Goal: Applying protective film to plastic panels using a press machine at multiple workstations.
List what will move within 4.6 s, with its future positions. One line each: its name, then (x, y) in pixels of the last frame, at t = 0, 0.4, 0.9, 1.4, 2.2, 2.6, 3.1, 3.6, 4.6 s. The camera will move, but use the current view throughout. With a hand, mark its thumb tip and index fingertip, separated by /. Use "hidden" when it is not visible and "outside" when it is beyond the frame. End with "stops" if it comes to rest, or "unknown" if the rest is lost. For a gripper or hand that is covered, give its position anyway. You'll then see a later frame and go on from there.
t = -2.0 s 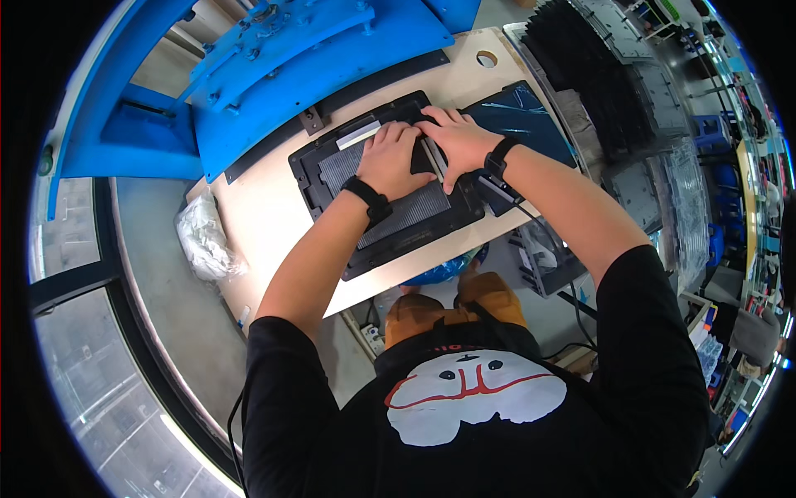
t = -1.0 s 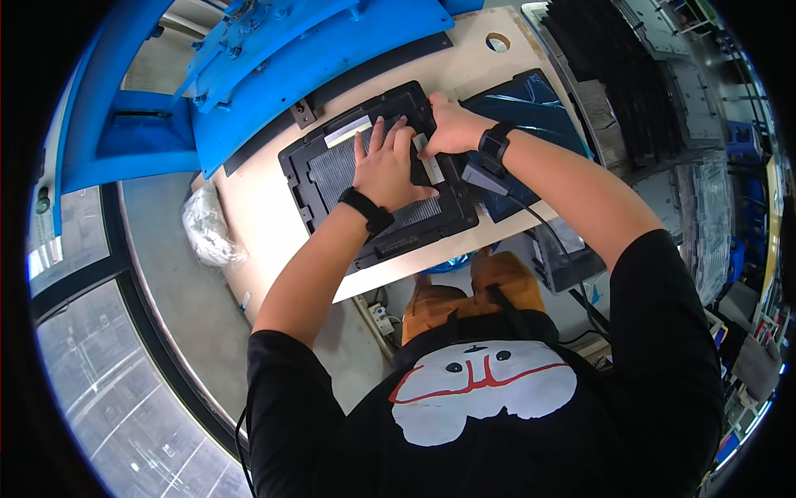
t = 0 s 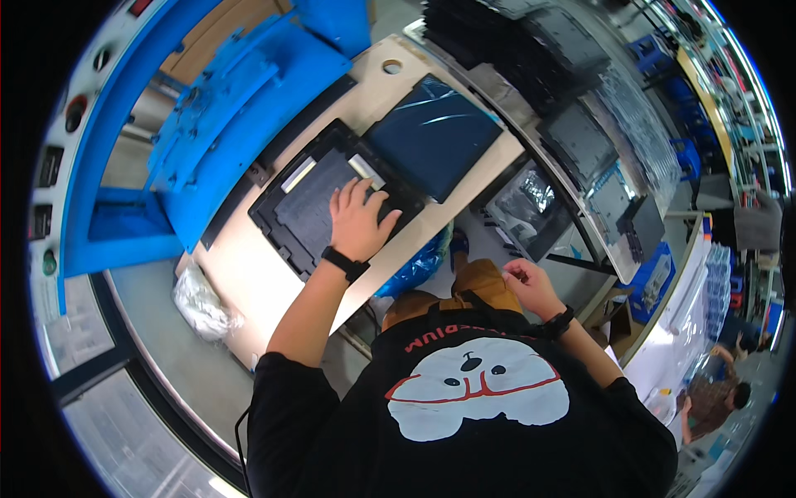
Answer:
black ribbed plastic panel: (432, 137) (432, 137) (444, 129) (461, 124) (509, 104) (515, 166) (550, 218) (494, 161) (313, 144)
large blue protective film: (432, 137) (432, 137) (441, 126) (452, 116) (487, 103) (521, 188) (430, 329) hidden hidden
left hand: (395, 213)/(385, 196) (469, 176)/(454, 143) (457, 177)/(447, 146) (444, 148)/(446, 125) (438, 63)/(431, 47) (450, 184)/(462, 180) (400, 335)/(398, 333) (407, 271)/(398, 264) (230, 263)/(256, 236)
right hand: (506, 275)/(507, 270) (519, 200)/(515, 200) (489, 140)/(485, 151) (490, 89)/(467, 101) (541, 139)/(520, 106) (562, 163)/(544, 145) (623, 204)/(615, 187) (591, 201)/(586, 177) (441, 138)/(411, 107)

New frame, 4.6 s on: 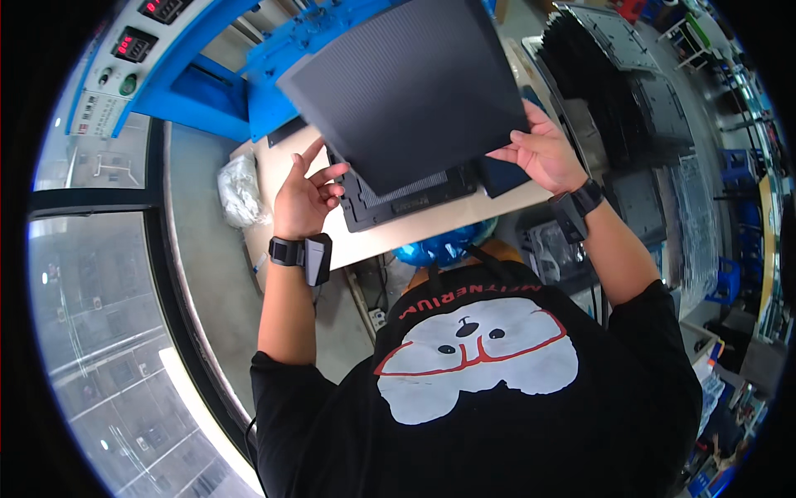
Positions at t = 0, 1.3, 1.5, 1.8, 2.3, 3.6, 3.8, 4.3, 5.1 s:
black ribbed plastic panel: (410, 90) (396, 158) stops
left hand: (293, 155)/(324, 147) (350, 172)/(338, 169) (352, 170)/(337, 166) (351, 173)/(335, 164) (370, 176)/(354, 131) (392, 212)/(399, 157) (392, 215)/(400, 161) (391, 217)/(399, 166) (398, 214)/(399, 162)
right hand: (516, 135)/(502, 99) (444, 115)/(449, 106) (444, 118)/(449, 108) (441, 120)/(444, 109) (431, 127)/(428, 104) (410, 186)/(393, 141) (410, 191)/(393, 146) unknown

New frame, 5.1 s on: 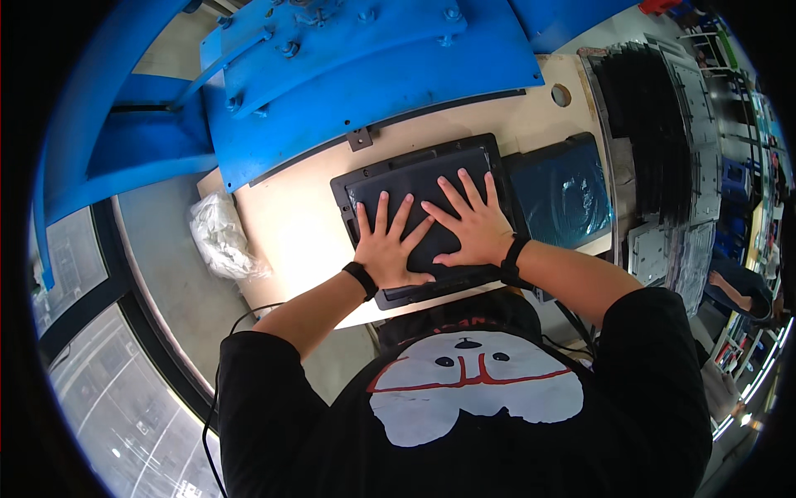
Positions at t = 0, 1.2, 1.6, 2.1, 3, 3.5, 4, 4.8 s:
grey ribbed plate: hidden hidden hidden hidden hidden hidden (337, 308) (323, 270)
black ribbed plastic panel: (424, 220) (424, 220) (424, 220) (424, 220) (424, 220) (412, 256) (342, 295) (320, 262)
left hand: (428, 279)/(430, 218) (430, 276)/(430, 216) (427, 268)/(425, 208) (348, 305)/(347, 302) (385, 287)/(385, 289) (373, 327)/(376, 328) (311, 326)/(315, 304) (281, 290)/(276, 287)
right hand: (441, 261)/(427, 207) (432, 257)/(425, 196) (429, 249)/(428, 193) (451, 281)/(431, 244) (442, 275)/(422, 248) (459, 269)/(450, 255) (402, 260)/(391, 266) (526, 293)/(523, 288)

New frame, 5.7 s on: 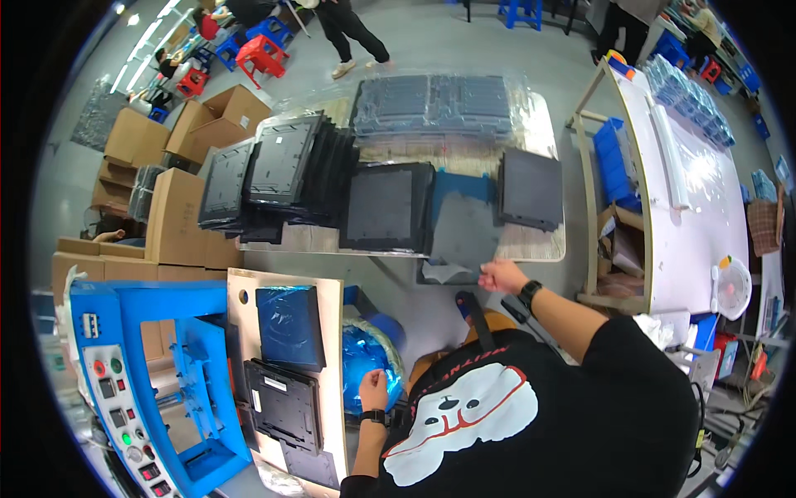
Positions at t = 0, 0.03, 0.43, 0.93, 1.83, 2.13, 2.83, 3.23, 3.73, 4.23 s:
grey ribbed plate: (464, 232) (466, 236) (468, 256) (424, 325) outside (255, 492) (249, 463) (248, 466) (244, 470) (242, 473)
small blue protective film: hidden hidden hidden hidden (325, 448) (290, 432) (304, 408) (315, 412) (311, 414) (303, 404)
left hand: (381, 375)/(381, 376) (384, 371)/(383, 371) (426, 332)/(416, 327) (415, 334)/(413, 330) (276, 438)/(270, 433) (281, 430)/(268, 426) (330, 405)/(325, 399) (339, 415)/(335, 415) (346, 424)/(323, 416) (327, 412)/(324, 409)
right hand: (483, 264)/(484, 267) (484, 269)/(485, 271) (492, 287)/(495, 284) (477, 334)/(479, 309) (322, 435)/(317, 434) (299, 422)/(288, 419) (319, 385)/(325, 399) (340, 402)/(340, 404) (341, 410)/(342, 411) (338, 409)/(340, 410)

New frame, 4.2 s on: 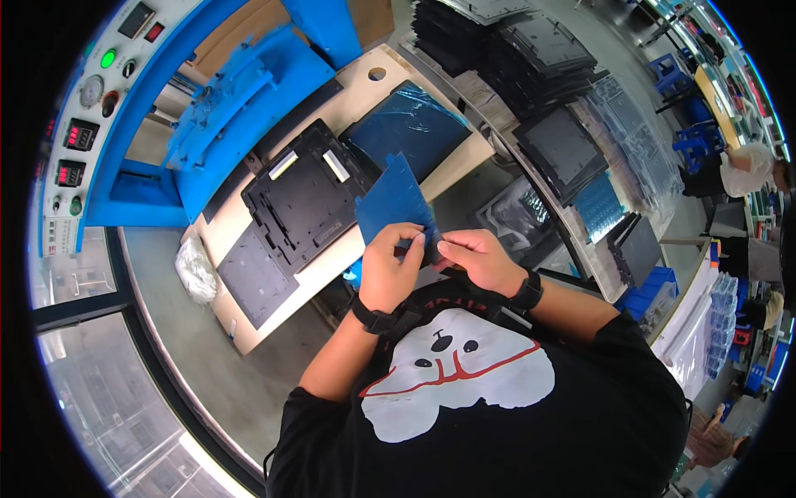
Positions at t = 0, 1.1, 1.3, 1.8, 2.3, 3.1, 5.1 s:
grey ribbed plate: (397, 212) (384, 215) (409, 220) (456, 220) (443, 212) (436, 215) (512, 184)
small blue protective film: (397, 209) (379, 200) (407, 205) (473, 204) (452, 197) (438, 193) hidden
left hand: (420, 239)/(417, 234) (375, 234)/(384, 213) (410, 233)/(414, 225) (465, 215)/(458, 220) (455, 206)/(446, 214) (454, 207)/(453, 192) (348, 272)/(353, 269)
right hand: (441, 246)/(429, 250) (441, 250)/(443, 251) (460, 250)/(461, 250) (485, 213)/(464, 219) (492, 219)/(486, 233) (466, 223)/(477, 232) (547, 157)/(557, 162)

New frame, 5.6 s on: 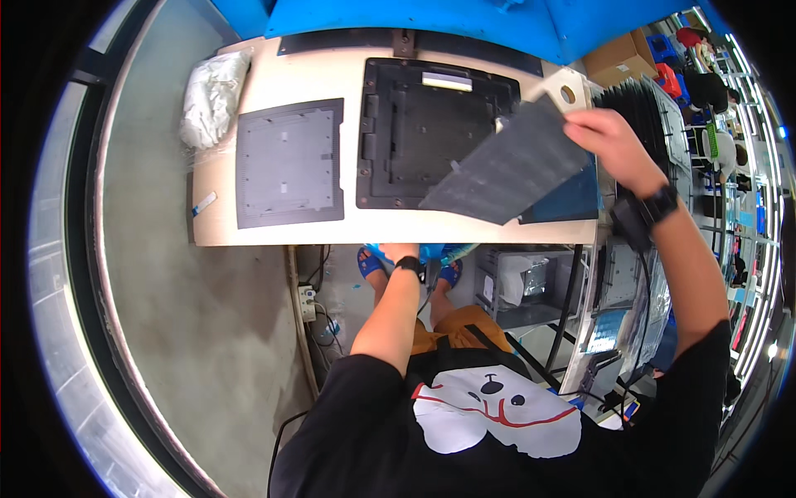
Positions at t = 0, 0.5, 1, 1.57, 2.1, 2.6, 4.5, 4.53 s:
grey ribbed plate: (511, 166) (450, 132) (441, 135) stops
black panel with blue film: (570, 197) (570, 197) (570, 197) (570, 197) (570, 197) (570, 197) (581, 170) (584, 171)
left hand: (408, 223)/(396, 224) (431, 240)/(432, 234) (420, 257)/(418, 253) (406, 278)/(402, 271) (390, 281)/(386, 277) (509, 269)/(508, 258) (540, 206)/(555, 183) (543, 203)/(558, 182)
right hand: (571, 135)/(566, 130) (445, 80)/(447, 77) (469, 91)/(461, 80) (490, 142)/(508, 151) (534, 232)/(536, 241) (547, 287)/(545, 290) (583, 215)/(568, 209) (584, 214)/(569, 208)

